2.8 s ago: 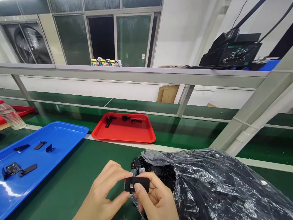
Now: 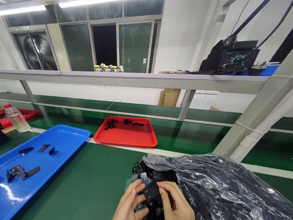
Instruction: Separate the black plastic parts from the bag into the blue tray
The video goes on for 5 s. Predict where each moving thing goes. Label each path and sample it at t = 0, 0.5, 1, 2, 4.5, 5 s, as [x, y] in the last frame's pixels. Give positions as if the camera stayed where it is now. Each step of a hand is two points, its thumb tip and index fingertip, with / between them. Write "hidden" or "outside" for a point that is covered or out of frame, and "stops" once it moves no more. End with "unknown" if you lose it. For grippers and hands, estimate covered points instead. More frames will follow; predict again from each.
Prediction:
black plastic clip plate: hidden [132, 193] [132, 191] [133, 186] hidden hidden
black plastic clip plate: hidden hidden [121, 200] [111, 190] hidden hidden
left hand: [133, 184]/[141, 180] [127, 187]/[128, 173] [127, 190]/[127, 171] [128, 189]/[131, 171] [130, 208]/[129, 187] [126, 206]/[127, 185]

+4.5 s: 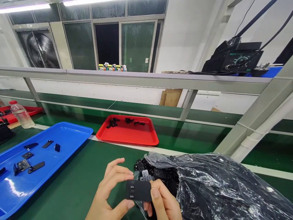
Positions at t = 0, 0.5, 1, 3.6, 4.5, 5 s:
black plastic clip plate: [139, 191] [137, 190] [123, 173] hidden hidden hidden
handful of black plastic parts: hidden hidden hidden [125, 167] [131, 177] [130, 175]
left hand: [134, 200]/[134, 181] [131, 199]/[131, 179] [115, 176]/[116, 166] unknown

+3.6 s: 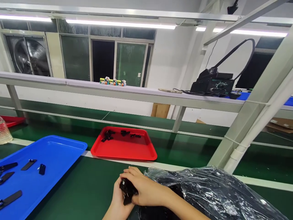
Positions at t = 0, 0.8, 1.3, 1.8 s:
handful of black plastic parts: [128, 190] [135, 202] [133, 198] [129, 198]
black plastic clip plate: hidden hidden [167, 183] [182, 210]
right hand: [137, 203]/[120, 178] [143, 200]/[135, 188] [173, 187]/[173, 173] outside/[208, 201]

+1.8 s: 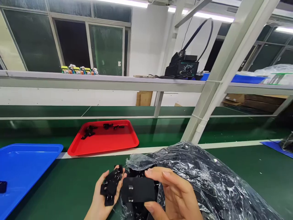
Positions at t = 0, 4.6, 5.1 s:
right hand: [153, 199]/[162, 174] [145, 159]/[152, 182] [149, 159]/[148, 188]

